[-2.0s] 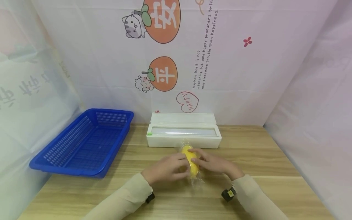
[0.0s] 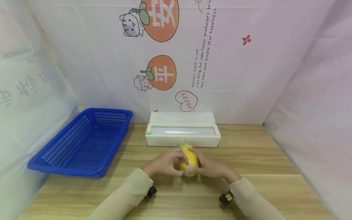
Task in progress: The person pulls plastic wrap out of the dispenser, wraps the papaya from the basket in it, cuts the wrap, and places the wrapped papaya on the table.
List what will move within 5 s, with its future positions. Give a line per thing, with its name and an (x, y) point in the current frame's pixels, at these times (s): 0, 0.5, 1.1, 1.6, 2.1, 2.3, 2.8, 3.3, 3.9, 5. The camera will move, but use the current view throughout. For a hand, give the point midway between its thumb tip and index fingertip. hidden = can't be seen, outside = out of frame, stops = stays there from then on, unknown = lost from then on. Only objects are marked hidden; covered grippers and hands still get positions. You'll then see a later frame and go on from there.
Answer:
left hand: (190, 170) (191, 171) (190, 167) (188, 166) (188, 165) (188, 165) (184, 154) (186, 155) (192, 148) (188, 145)
right hand: (192, 159) (192, 157) (191, 155) (191, 156) (191, 157) (191, 157) (191, 159) (191, 162) (192, 161) (191, 149)

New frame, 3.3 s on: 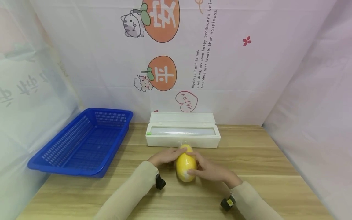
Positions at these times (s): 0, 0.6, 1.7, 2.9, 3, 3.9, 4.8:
left hand: (187, 155) (192, 149) (188, 145) (190, 153) stops
right hand: (191, 162) (192, 162) (191, 150) stops

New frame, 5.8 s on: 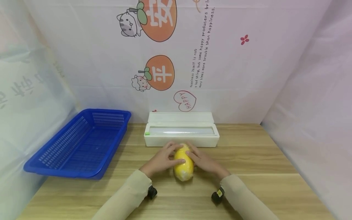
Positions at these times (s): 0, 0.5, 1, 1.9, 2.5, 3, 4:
yellow papaya in plastic wrap: (184, 163) (184, 163) (183, 162) (176, 162) (178, 158) (179, 158) (181, 158)
left hand: (188, 154) (187, 153) (185, 153) (177, 152) (177, 149) (175, 149) (179, 155)
right hand: (190, 146) (189, 146) (193, 145) (186, 168) (189, 157) (190, 154) (192, 152)

